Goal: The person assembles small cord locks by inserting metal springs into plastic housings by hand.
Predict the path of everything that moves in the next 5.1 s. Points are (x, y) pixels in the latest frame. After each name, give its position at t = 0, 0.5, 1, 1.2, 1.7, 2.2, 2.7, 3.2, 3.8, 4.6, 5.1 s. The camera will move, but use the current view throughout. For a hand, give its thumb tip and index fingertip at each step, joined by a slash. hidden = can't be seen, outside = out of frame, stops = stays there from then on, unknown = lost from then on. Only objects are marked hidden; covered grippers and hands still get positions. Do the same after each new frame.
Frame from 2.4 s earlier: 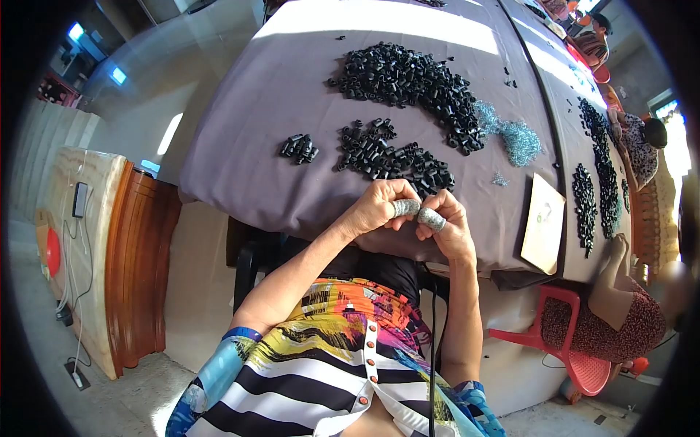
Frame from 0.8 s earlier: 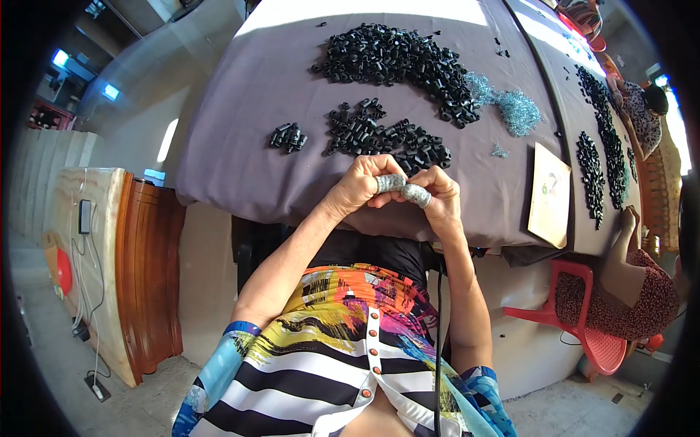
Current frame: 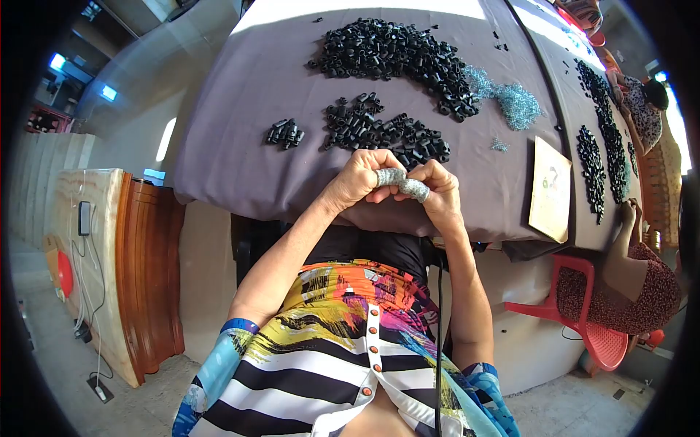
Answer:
small black plastic cord lock: hidden (403, 179) (404, 173) (405, 171) (404, 166) (408, 166) (410, 162) (410, 161) (409, 167) stops
left hand: (399, 172)/(401, 176) (400, 168)/(401, 172) (401, 170)/(403, 174) (401, 162)/(404, 168) (394, 160)/(402, 157) (397, 162)/(405, 155) (400, 161)/(403, 159) (401, 159)/(404, 157) (399, 165)/(405, 163) stops
right hand: (404, 183)/(412, 183) (406, 178)/(412, 179) (403, 182)/(410, 181) (408, 175)/(413, 177) (408, 173)/(411, 167) (416, 167)/(412, 169) (418, 163)/(414, 169) (415, 163)/(413, 167) (418, 168)/(416, 174) stops

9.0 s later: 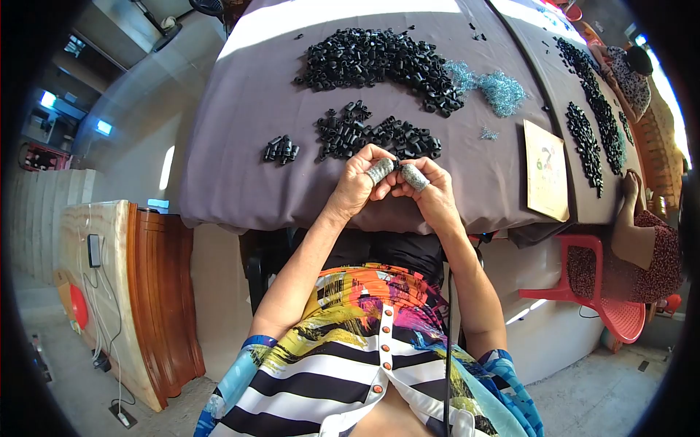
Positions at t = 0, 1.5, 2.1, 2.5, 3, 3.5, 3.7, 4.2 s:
left hand: (387, 163)/(392, 158) (386, 164)/(393, 160) (389, 164)/(394, 161) (389, 164)/(394, 163) (391, 166)/(394, 167) (393, 168)/(394, 169) (395, 170)/(395, 172) (393, 176)/(394, 176)
right hand: (407, 170)/(401, 165) (405, 169)/(403, 174) (406, 169)/(404, 174) (407, 167)/(404, 174) (404, 172)/(403, 175) (404, 175)/(408, 173) (403, 178)/(410, 177) (402, 183)/(410, 182)

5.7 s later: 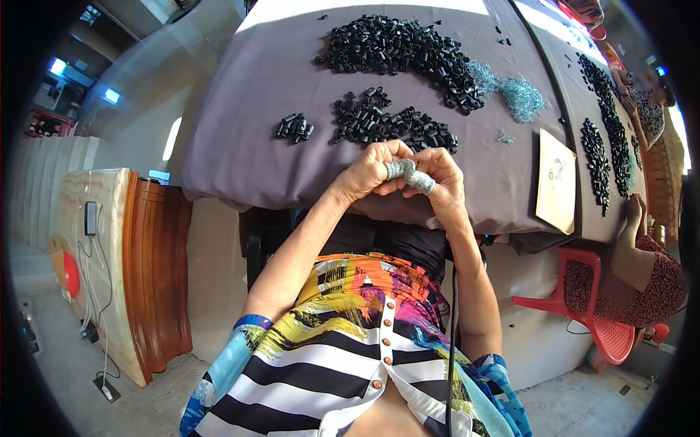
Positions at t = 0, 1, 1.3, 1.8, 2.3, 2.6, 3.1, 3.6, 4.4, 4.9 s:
small bunch of black cord locks: (293, 128) (293, 128) (293, 128) (293, 128) (298, 128) (291, 129) (280, 132) (269, 134) (235, 211) hidden
left hand: (407, 166)/(412, 163) (415, 151)/(420, 153) (412, 163)/(418, 153) (359, 149)/(361, 140) (303, 125)/(298, 112) (308, 127)/(301, 120) (294, 125)/(286, 124) (275, 125)/(271, 122) (224, 203)/(222, 200) (232, 200)/(228, 196)

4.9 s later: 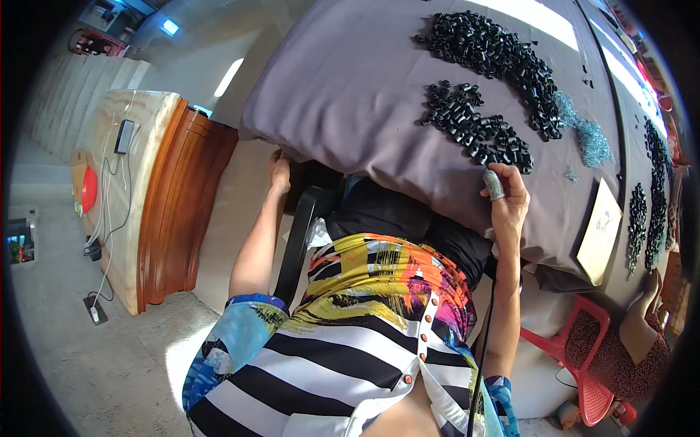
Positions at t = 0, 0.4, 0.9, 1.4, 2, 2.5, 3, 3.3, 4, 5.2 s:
tangle of blue metal springs: (592, 143) (592, 143) (592, 143) (592, 143) (592, 139) (587, 141) (586, 148) (581, 143) (581, 155) (572, 166)
left hand: (286, 152)/(282, 147) (242, 149)/(238, 146) (384, 118)/(396, 105) (482, 173)/(497, 171) (486, 178)/(499, 177) (486, 180)/(500, 178) (486, 180)/(500, 178) (486, 181)/(501, 179) (496, 182)/(512, 181) (560, 177)/(567, 168)
right hand: (489, 175)/(490, 168) (488, 175)/(491, 167) (493, 178)/(496, 172) (552, 179)/(555, 175) (585, 151)/(590, 142) (582, 160)/(583, 146) (583, 180)/(586, 161) (578, 160)/(587, 146) (597, 167)/(601, 149) (586, 189)/(587, 166)

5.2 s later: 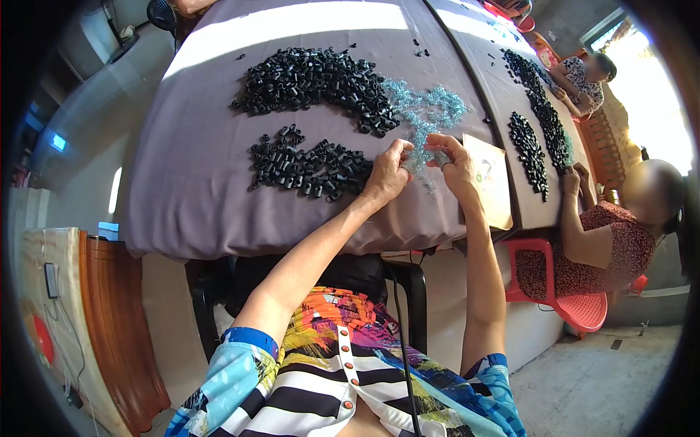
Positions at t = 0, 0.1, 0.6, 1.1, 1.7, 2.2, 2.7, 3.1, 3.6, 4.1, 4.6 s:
left hand: (407, 162)/(411, 149) (405, 160)/(410, 147) (404, 155)/(412, 148) (408, 152)/(412, 148) (406, 148)/(405, 154) (402, 142)/(405, 154) (403, 151)/(404, 152) (408, 164)/(416, 145) (404, 156)/(413, 143) (409, 149)/(411, 154) (400, 166)/(414, 152)
right hand: (440, 156)/(429, 136) (441, 157)/(429, 137) (449, 160)/(436, 140) (438, 173)/(423, 145) (428, 167)/(418, 152) (433, 167)/(421, 150) (437, 165)/(429, 147) (437, 169)/(422, 149) (436, 163)/(429, 142) (440, 160)/(431, 139) (433, 157)/(430, 141)

